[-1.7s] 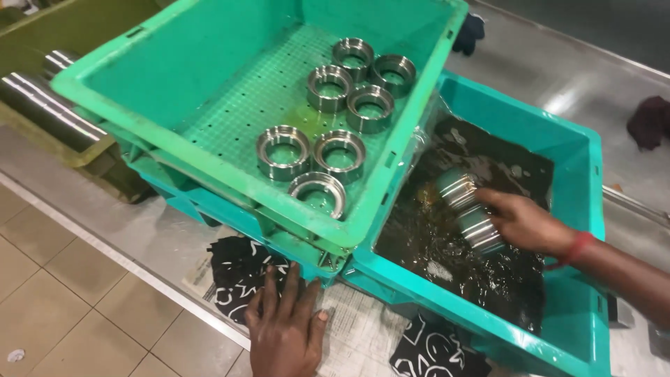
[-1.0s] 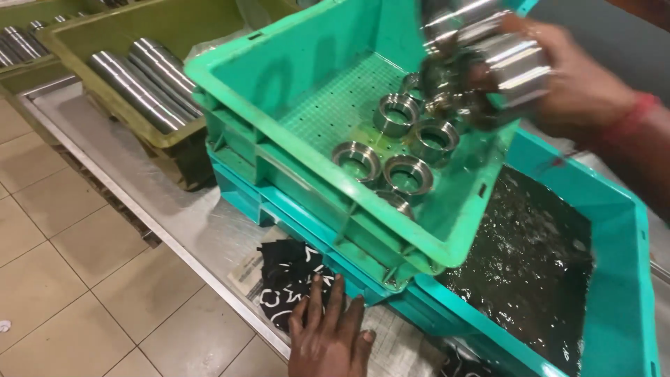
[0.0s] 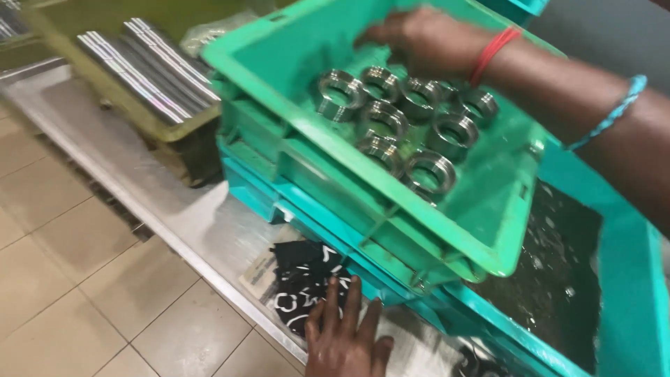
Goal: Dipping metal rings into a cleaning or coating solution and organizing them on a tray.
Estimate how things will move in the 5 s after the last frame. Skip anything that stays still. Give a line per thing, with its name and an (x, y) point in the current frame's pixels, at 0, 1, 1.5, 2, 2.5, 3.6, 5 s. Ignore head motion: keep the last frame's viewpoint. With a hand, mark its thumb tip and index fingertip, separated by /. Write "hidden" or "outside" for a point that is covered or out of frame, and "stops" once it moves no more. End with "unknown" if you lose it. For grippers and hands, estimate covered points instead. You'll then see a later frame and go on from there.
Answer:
bunch of shiny steel rings: hidden hidden hidden hidden hidden outside (357, 96)
left hand: (388, 341)/(374, 301) (381, 324)/(373, 294) (384, 323)/(377, 291) (382, 324)/(378, 292) (390, 324)/(383, 296) (393, 331)/(383, 301) (405, 325)/(391, 298)
right hand: (404, 72)/(363, 47) (516, 245)/(500, 199) (516, 276)/(476, 226) (558, 325)/(487, 288) (523, 292)/(484, 281) (629, 168)/(632, 120) (518, 21)/(510, 31)

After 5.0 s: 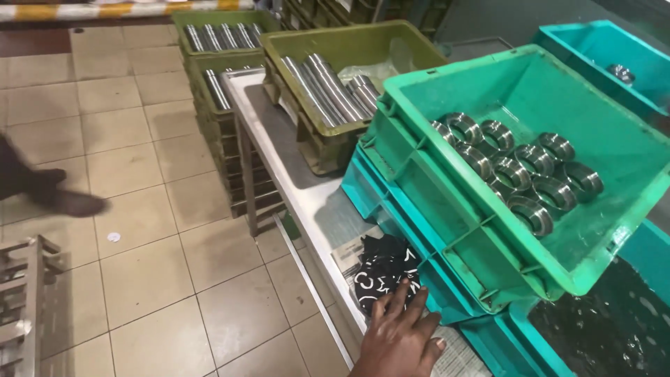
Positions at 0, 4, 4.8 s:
left hand: (442, 345)/(434, 318) (459, 328)/(443, 295) (439, 310)/(438, 285)

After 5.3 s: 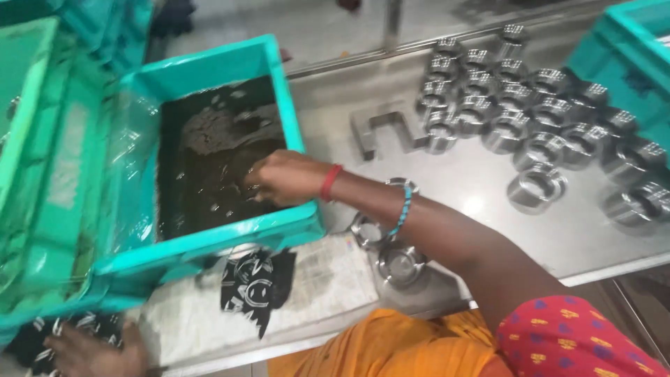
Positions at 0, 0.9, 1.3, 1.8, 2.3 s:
black cloth with white pattern: (63, 337) (196, 278) (220, 298) (228, 264) (228, 259)
left hand: (125, 323)/(52, 335) (229, 325)/(183, 288) (250, 339)/(165, 285) (134, 314)/(162, 265) (154, 298)/(138, 269)
right hand: (259, 202)/(251, 189) (205, 268)/(174, 219) (217, 255)/(206, 268) (228, 269)/(186, 239) (244, 325)/(222, 314)

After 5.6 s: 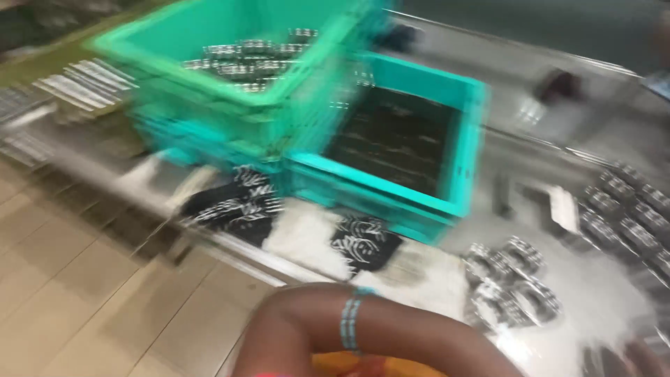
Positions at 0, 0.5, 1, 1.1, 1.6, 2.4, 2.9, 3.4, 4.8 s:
shiny steel ring: (484, 264) (484, 264) (484, 264) (484, 264) (505, 298) (613, 340) (606, 324) (552, 247) (493, 322)
shiny steel ring: (520, 256) (520, 256) (520, 256) (520, 256) (538, 290) (653, 354) (651, 356) (651, 356) (641, 352)
shiny steel ring: (496, 308) (496, 308) (496, 308) (496, 308) (519, 347) outside outside stops
right hand: (595, 341)/(611, 326) outside (602, 358)/(612, 335) (554, 341)/(565, 309) (511, 338)/(517, 312) outside/(619, 350) (569, 333)/(579, 322) (539, 270)/(540, 265) (616, 342)/(635, 348)

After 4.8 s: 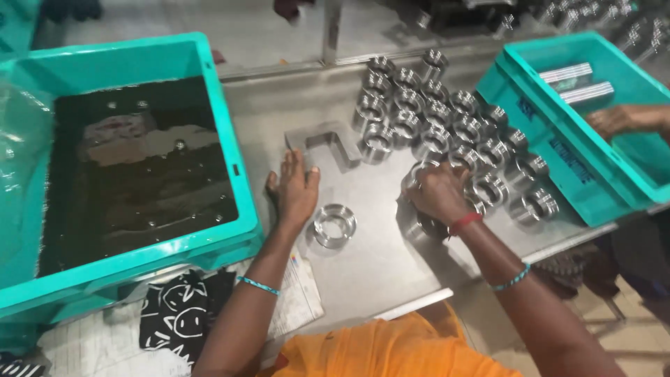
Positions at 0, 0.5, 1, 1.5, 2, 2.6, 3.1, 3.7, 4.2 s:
shiny steel ring: (423, 180) (329, 172) (325, 173) (343, 236) (352, 244) stops
shiny steel ring: (432, 146) (432, 146) (432, 146) (432, 146) (432, 152) (332, 173) (327, 163) (384, 287) (385, 285)
shiny steel ring: (375, 143) (375, 143) (375, 143) (375, 143) (375, 143) (375, 143) (375, 143) (375, 143) (374, 173)
right hand: (407, 192)/(418, 185) (337, 193)/(335, 188) (326, 190)/(331, 181) (348, 264)/(352, 246) (426, 172)/(430, 150) (339, 192)/(334, 186) (334, 180)/(324, 173) (354, 258)/(357, 247) (380, 187)/(374, 178)

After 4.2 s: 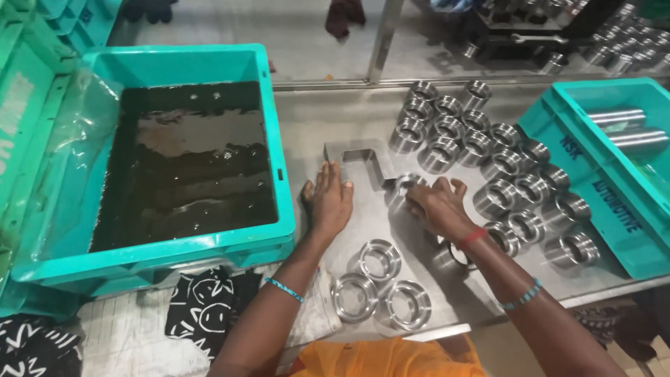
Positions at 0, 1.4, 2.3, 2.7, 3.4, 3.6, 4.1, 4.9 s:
shiny steel ring: (500, 239) (500, 239) (500, 239) (500, 239) (500, 239) (500, 239) (495, 239) (393, 201)
shiny steel ring: (456, 254) (456, 254) (387, 210) (357, 176) (367, 193) (382, 221) (398, 232) (398, 232)
shiny steel ring: (406, 194) (397, 218) (423, 269) stops
right hand: (410, 208)/(406, 198) (397, 242)/(405, 238) (388, 231)/(390, 223) (367, 198)/(365, 195) (361, 213)/(370, 204) (373, 242)/(381, 229) (472, 237)/(487, 233) (405, 218)/(399, 211)

